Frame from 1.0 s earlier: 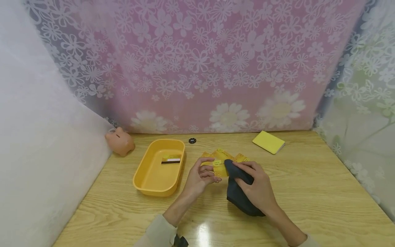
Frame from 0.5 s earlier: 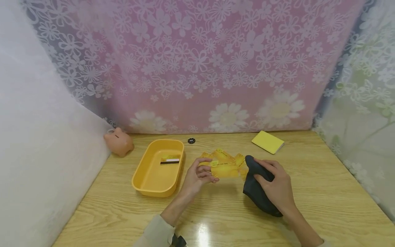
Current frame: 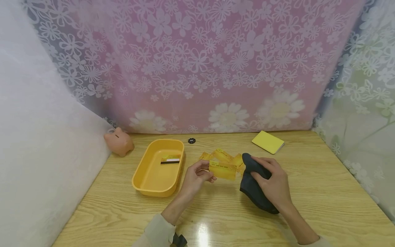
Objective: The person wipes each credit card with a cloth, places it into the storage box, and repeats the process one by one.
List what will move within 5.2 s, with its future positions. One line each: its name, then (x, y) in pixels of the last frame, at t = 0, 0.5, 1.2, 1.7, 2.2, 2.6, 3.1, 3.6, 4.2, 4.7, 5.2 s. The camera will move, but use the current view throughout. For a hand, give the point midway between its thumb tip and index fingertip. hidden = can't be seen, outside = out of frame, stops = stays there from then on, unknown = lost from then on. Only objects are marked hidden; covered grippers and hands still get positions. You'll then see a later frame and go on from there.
dark cloth: (256, 184) (253, 183) (252, 183) (251, 181) (229, 188) (226, 190) (241, 186) (252, 182) (229, 190) (238, 188) (255, 187)
yellow credit card: (222, 169) (218, 173) (222, 164) (222, 161) (228, 159) (227, 161) (223, 166) (223, 165) (229, 161) (225, 163) (225, 166)
right hand: (256, 164) (253, 164) (253, 163) (251, 162) (227, 170) (223, 172) (239, 167) (251, 164) (225, 173) (236, 170) (254, 169)

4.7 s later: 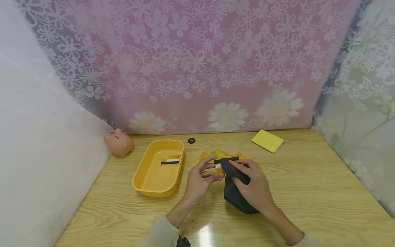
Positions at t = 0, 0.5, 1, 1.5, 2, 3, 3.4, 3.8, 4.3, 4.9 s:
dark cloth: (238, 187) (255, 186) (238, 192) (226, 194) (234, 192) (268, 178) (276, 175) (283, 177) stops
yellow credit card: (225, 163) (224, 165) (225, 162) (227, 164) (228, 164) (211, 164) (182, 153) (166, 150) (169, 159) (171, 161)
left hand: (222, 165) (220, 166) (220, 165) (221, 166) (222, 169) (205, 162) (178, 152) (163, 149) (166, 156) (167, 154)
right hand: (235, 170) (253, 167) (235, 174) (222, 176) (230, 174) (268, 158) (277, 155) (283, 156) stops

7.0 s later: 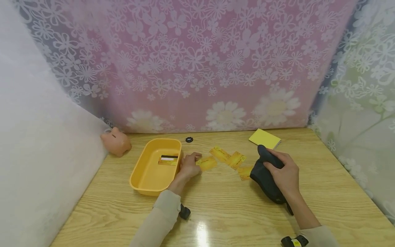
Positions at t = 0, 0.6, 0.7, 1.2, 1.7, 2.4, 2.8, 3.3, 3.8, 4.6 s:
dark cloth: (267, 175) (263, 175) (261, 175) (247, 167) (230, 164) (218, 176) (226, 172) (248, 162) (230, 169) (232, 168)
yellow credit card: (207, 163) (209, 165) (210, 164) (214, 152) (213, 150) (224, 147) (223, 146) (221, 149) (213, 149) (214, 148)
left hand: (205, 165) (207, 164) (208, 163) (212, 151) (216, 149) stops
right hand: (269, 155) (264, 155) (262, 155) (247, 148) (229, 145) (215, 157) (223, 152) (246, 142) (228, 150) (229, 150)

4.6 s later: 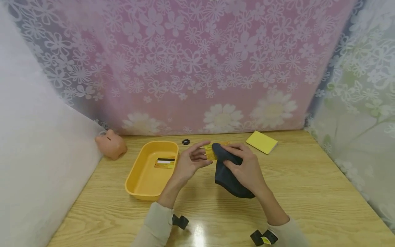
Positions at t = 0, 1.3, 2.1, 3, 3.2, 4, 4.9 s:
dark cloth: (230, 172) (221, 177) (242, 164) (245, 161) (245, 161) (240, 163) (220, 176)
yellow credit card: (212, 152) (223, 146) (212, 148) (210, 153) (209, 155) (214, 145) (223, 148)
left hand: (214, 152) (214, 152) (207, 148) (205, 151) (204, 152) (208, 146) (216, 151)
right hand: (227, 153) (218, 158) (242, 144) (247, 141) (247, 140) (241, 143) (218, 157)

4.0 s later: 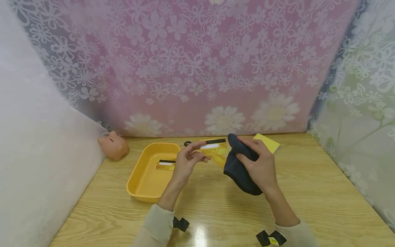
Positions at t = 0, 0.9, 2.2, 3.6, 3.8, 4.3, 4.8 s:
dark cloth: (241, 165) (221, 178) (233, 172) (245, 168) (237, 170) (219, 181) (235, 172)
yellow credit card: (215, 147) (224, 150) (215, 155) (216, 153) (214, 155) (222, 152) (213, 155)
left hand: (209, 148) (217, 153) (215, 153) (211, 152) (212, 153) (215, 155) (210, 152)
right hand: (242, 146) (219, 159) (231, 153) (244, 147) (236, 151) (217, 163) (233, 153)

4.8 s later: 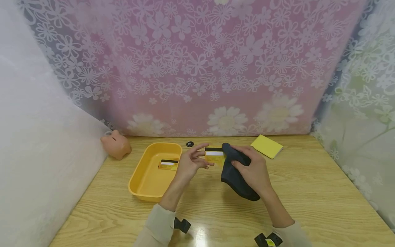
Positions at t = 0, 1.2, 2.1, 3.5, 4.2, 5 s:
dark cloth: (238, 173) (278, 175) (290, 180) (287, 186) (288, 186) (281, 186)
yellow credit card: (215, 156) (179, 153) (166, 163) stops
yellow credit card: hidden (221, 161) (221, 161) (221, 161) (225, 164) (216, 169)
left hand: (212, 153) (176, 150) (162, 161) (220, 150) (224, 159) (217, 171)
right hand: (236, 154) (278, 151) (286, 155) (285, 163) (283, 163) (276, 164)

